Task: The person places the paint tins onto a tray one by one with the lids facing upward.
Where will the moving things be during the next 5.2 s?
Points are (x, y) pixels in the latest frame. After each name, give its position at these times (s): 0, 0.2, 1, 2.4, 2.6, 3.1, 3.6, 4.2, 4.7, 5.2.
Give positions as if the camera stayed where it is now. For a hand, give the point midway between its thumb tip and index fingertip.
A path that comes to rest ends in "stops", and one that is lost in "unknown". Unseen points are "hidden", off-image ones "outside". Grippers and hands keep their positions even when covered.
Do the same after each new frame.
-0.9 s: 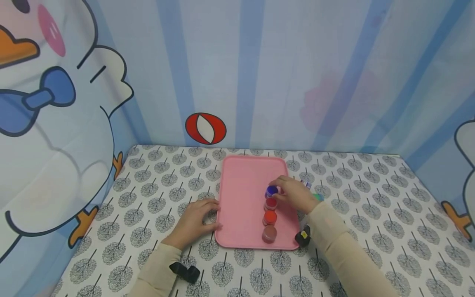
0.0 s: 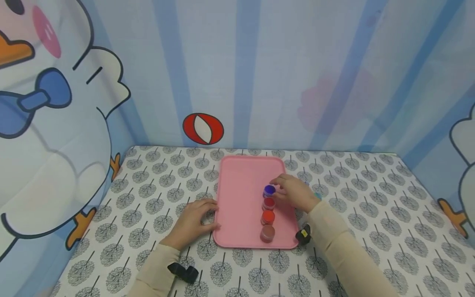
right hand: (268, 186) (270, 184) (281, 184) (298, 192) (299, 194) (299, 195) (299, 196) (298, 193) (296, 196) (296, 200)

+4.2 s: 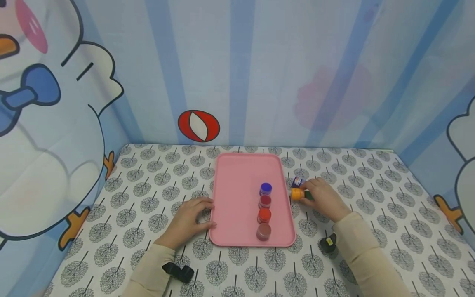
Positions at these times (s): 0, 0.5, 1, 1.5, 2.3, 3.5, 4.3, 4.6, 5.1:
yellow-orange paint tin: (297, 195) (295, 197) (296, 202) (293, 209) (289, 217) (281, 231) stops
right hand: (295, 191) (293, 193) (292, 198) (289, 203) (284, 211) (275, 224) (276, 220) (279, 212) (285, 202)

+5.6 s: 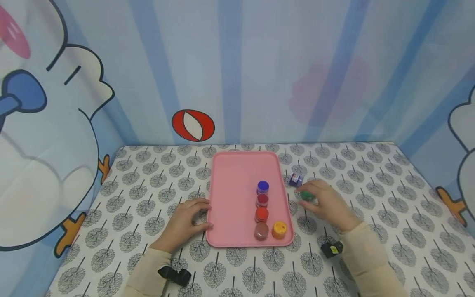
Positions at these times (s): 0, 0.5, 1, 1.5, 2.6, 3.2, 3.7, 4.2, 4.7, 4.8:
green paint tin: (307, 196) (307, 196) (309, 193) (309, 193) (306, 194) (302, 197) (293, 202) (285, 208) (282, 212) (282, 212)
right hand: (292, 193) (301, 189) (307, 188) (307, 189) (304, 192) (297, 192) (287, 198) (280, 203) (277, 208) (277, 208)

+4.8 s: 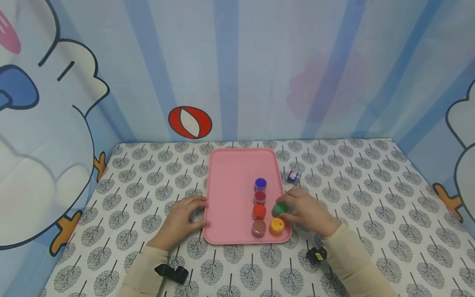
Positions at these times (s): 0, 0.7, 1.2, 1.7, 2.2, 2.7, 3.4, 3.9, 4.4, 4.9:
right hand: (274, 206) (273, 206) (274, 205) (279, 195) (285, 186) (289, 181) (292, 175) stops

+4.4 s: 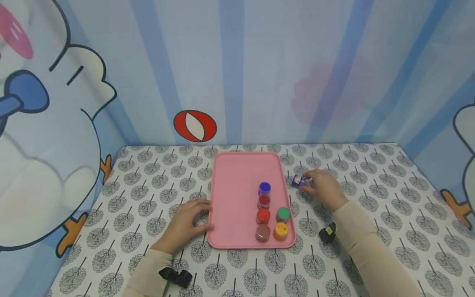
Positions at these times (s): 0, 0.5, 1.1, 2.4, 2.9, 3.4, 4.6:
dark purple paint tin: (298, 181) (298, 181) (299, 182) (294, 188) (288, 192) (283, 197) hidden
right hand: (296, 180) (296, 181) (296, 181) (289, 184) (283, 188) (278, 192) unknown

